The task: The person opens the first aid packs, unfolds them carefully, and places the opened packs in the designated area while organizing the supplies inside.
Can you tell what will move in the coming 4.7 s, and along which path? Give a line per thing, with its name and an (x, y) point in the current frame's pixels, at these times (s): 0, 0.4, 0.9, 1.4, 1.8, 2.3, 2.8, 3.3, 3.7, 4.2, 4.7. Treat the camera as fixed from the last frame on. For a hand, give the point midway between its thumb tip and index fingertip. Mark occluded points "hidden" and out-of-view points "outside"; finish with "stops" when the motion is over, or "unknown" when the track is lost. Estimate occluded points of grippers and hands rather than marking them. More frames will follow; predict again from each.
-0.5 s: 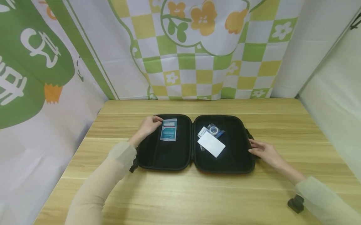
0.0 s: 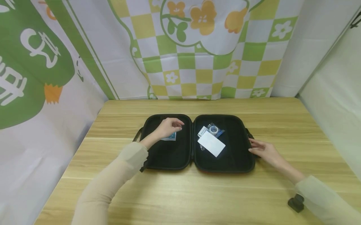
white printed dressing packet: (212, 144) (212, 144) (212, 144) (212, 143) (212, 144) (210, 141) (204, 138) (194, 133) (187, 133) (171, 137) (161, 136)
left hand: (185, 126) (200, 131) (208, 133) (209, 134) (210, 134) (206, 133) (197, 131) (187, 129) (178, 128) (167, 130) (156, 133)

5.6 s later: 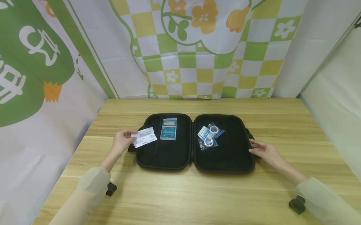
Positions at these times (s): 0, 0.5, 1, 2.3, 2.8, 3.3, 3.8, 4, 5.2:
white printed dressing packet: (144, 137) (142, 139) (146, 143) (153, 148) (160, 151) (163, 152) (166, 154) stops
left hand: (139, 135) (138, 137) (143, 144) (151, 142) (158, 146) (159, 147) (161, 150) (160, 150) (146, 137)
right hand: (252, 143) (251, 143) (252, 143) (252, 143) (251, 143) (251, 143) (251, 143) (251, 143) (238, 132)

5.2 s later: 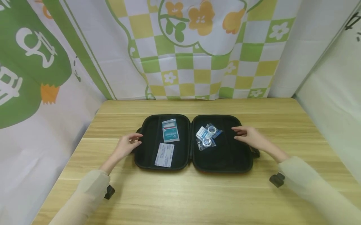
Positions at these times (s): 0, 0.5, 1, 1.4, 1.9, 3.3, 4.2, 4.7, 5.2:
tape roll in clear blue wrapper: (212, 130) (212, 130) (212, 130) (213, 130) (213, 131) (229, 133) (241, 149) (242, 156) (241, 158)
right hand: (235, 132) (222, 128) (216, 127) (215, 129) (216, 131) (233, 130) (245, 146) (246, 152) (245, 155)

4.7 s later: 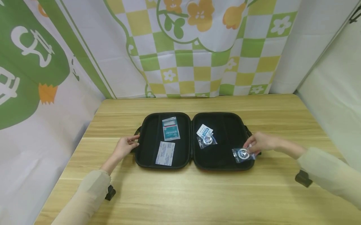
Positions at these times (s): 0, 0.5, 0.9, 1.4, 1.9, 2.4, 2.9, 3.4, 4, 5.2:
tape roll in clear blue wrapper: (243, 154) (243, 156) (238, 160) (228, 161) (226, 161) (224, 159) (220, 161) stops
right hand: (248, 150) (247, 153) (242, 157) (235, 156) (234, 155) (233, 154) (229, 156) (232, 154) (234, 143) (211, 137)

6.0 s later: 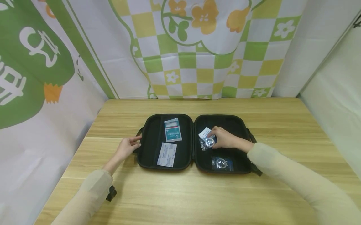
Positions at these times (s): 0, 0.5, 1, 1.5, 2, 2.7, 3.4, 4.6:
tape roll in clear blue wrapper: (210, 142) (212, 139) (213, 137) (221, 136) (230, 136) (243, 136) (243, 142) (236, 146)
right hand: (212, 142) (214, 140) (216, 138) (223, 136) (234, 136) (246, 136) (246, 142) (237, 145)

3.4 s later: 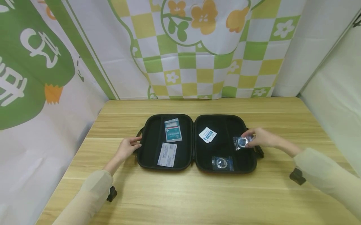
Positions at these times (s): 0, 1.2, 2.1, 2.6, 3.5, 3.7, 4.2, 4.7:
tape roll in clear blue wrapper: (243, 142) (236, 146) (226, 148) (223, 148) stops
right hand: (246, 142) (237, 145) (231, 145) (229, 147) (230, 145) (232, 144) (235, 138) (233, 130)

